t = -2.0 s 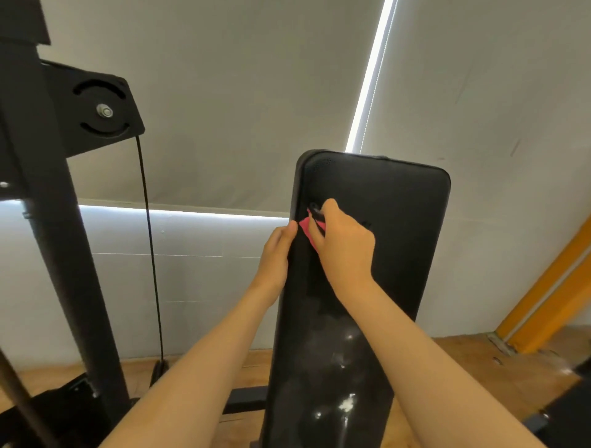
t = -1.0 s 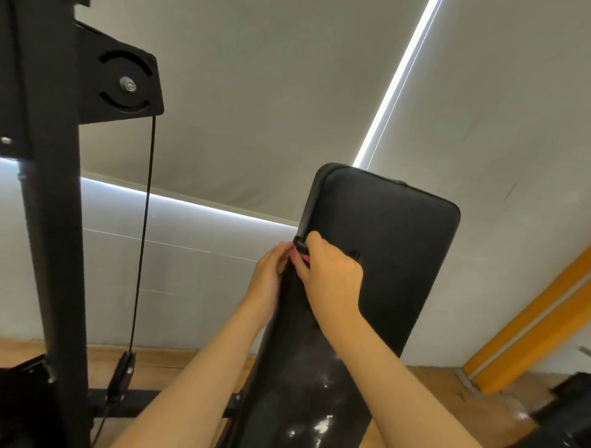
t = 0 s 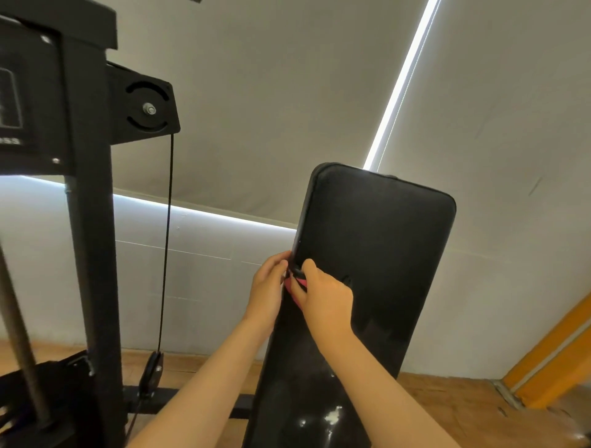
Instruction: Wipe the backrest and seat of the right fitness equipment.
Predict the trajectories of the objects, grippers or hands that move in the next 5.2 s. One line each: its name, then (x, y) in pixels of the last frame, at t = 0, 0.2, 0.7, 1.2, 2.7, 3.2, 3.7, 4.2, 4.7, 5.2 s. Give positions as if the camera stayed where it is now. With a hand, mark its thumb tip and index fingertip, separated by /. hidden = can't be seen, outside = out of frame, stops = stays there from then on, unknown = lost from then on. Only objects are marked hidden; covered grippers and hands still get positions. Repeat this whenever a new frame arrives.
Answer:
pink and black cleaning cloth: (298, 279) (295, 286) (304, 263) (302, 291) (298, 274) (306, 287) (302, 358) (315, 301) (322, 329) (323, 340)
left hand: (284, 259)/(294, 250) (278, 276)/(291, 276) (314, 274)/(307, 267) (306, 258)/(301, 251) (294, 276)/(303, 254) (303, 291)/(305, 273) (296, 368)/(308, 350) (306, 308)/(315, 289) (315, 333)/(325, 313) (318, 349)/(326, 332)
right hand: (287, 272)/(300, 268) (291, 273)/(304, 268) (315, 267)/(303, 272) (323, 265)/(312, 263) (351, 242)/(346, 213) stops

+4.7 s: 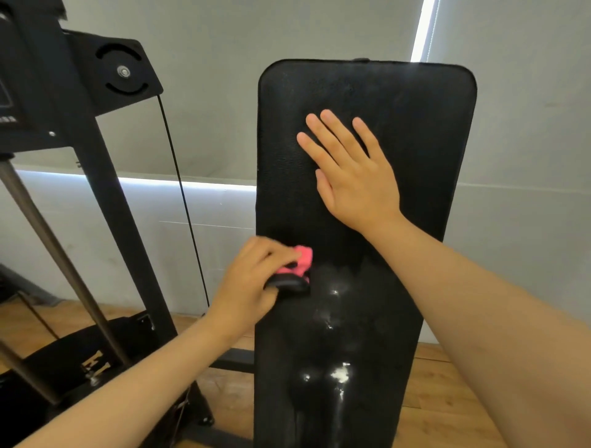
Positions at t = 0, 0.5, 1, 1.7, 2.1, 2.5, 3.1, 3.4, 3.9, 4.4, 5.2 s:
pink and black cleaning cloth: (295, 269) (309, 285) (322, 247) (325, 264) (325, 262) (327, 262) (356, 291) (352, 276) (368, 262) (369, 297) (356, 277)
left hand: (285, 273)/(297, 251) (302, 295)/(313, 276) (314, 251)/(326, 233) (320, 267)/(328, 247) (325, 267)/(327, 245) (333, 262)/(326, 249) (362, 288)/(359, 267) (355, 279)/(352, 262) (371, 257)/(365, 244) (369, 297)/(373, 280) (366, 268)/(359, 260)
right hand: (323, 163)/(307, 124) (323, 162)/(308, 124) (323, 162)/(307, 125) (325, 164)/(311, 128) (366, 190)/(361, 151) (381, 198)/(376, 158) stops

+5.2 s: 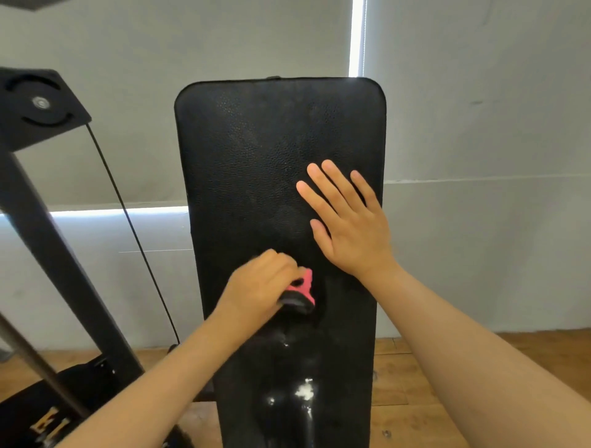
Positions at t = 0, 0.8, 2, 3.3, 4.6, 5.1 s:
pink and black cleaning cloth: (299, 291) (288, 254) (340, 292) (347, 306) (357, 309) (335, 288)
left hand: (306, 281)/(302, 273) (305, 234)/(303, 227) (298, 208)/(294, 226) (302, 256)/(308, 226) stops
right hand: (317, 211)/(305, 175) (316, 210)/(305, 176) (354, 271)/(356, 279) (323, 321)/(359, 294) (334, 331)/(325, 321) (337, 303)/(342, 275)

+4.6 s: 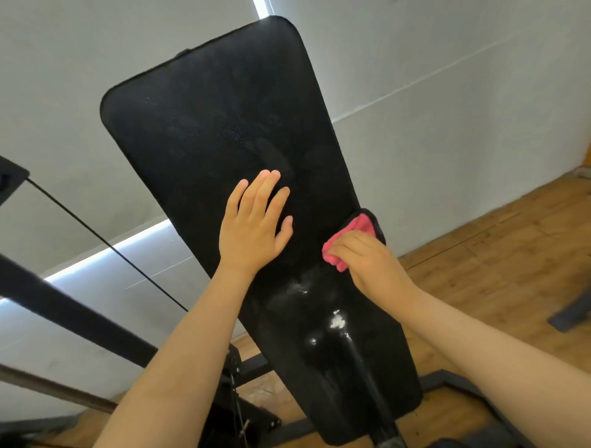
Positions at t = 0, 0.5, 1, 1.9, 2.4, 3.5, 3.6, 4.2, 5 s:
pink and black cleaning cloth: (353, 236) (327, 227) (345, 207) (346, 236) (374, 236) (340, 279) (343, 277) (372, 264) (380, 257)
right hand: (341, 264)/(330, 259) (334, 240)/(328, 214) (347, 215)/(344, 196) (351, 244)/(344, 231) (372, 239)/(368, 228) (333, 279)/(330, 261) (334, 277)/(331, 260) (369, 255)/(377, 250) (364, 256)/(380, 249)

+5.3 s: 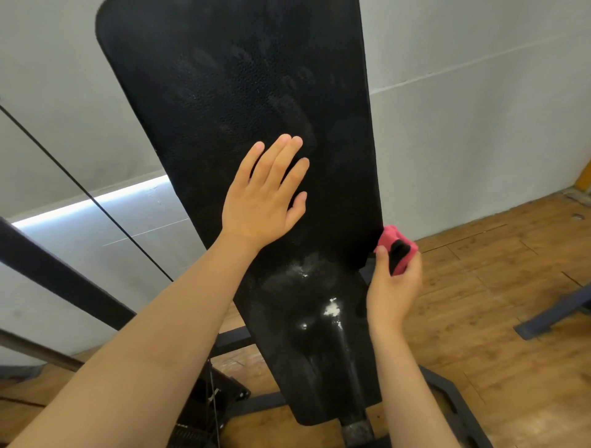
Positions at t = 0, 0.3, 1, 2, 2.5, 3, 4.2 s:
pink and black cleaning cloth: (395, 250) (364, 258) (333, 247) (303, 271) (309, 219) (286, 260) (254, 313)
left hand: (301, 186)/(299, 150) (301, 185)/(300, 152) (300, 185)/(299, 152) (243, 206)/(250, 170) (246, 211)/(252, 171) (245, 211)/(251, 172) (241, 212)/(248, 173)
right hand: (382, 246)/(393, 239) (348, 254)/(359, 243) (324, 257)/(330, 236) (295, 282)/(297, 261) (306, 221)/(307, 201) (289, 262)/(283, 241) (272, 332)/(252, 311)

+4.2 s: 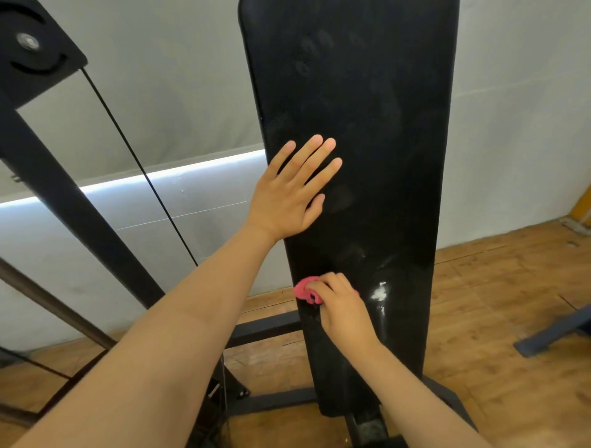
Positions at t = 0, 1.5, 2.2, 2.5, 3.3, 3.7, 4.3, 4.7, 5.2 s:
pink and black cleaning cloth: (309, 290) (340, 241) (364, 238) (360, 240) (358, 245) (352, 243) (350, 275) (371, 227) (373, 261)
right hand: (325, 309)/(308, 287) (347, 255)/(346, 233) (369, 235)/(373, 212) (364, 249)/(366, 220) (347, 249)/(364, 221) (340, 253)/(357, 228) (356, 292)/(352, 268) (378, 238)/(373, 215) (379, 270)/(370, 250)

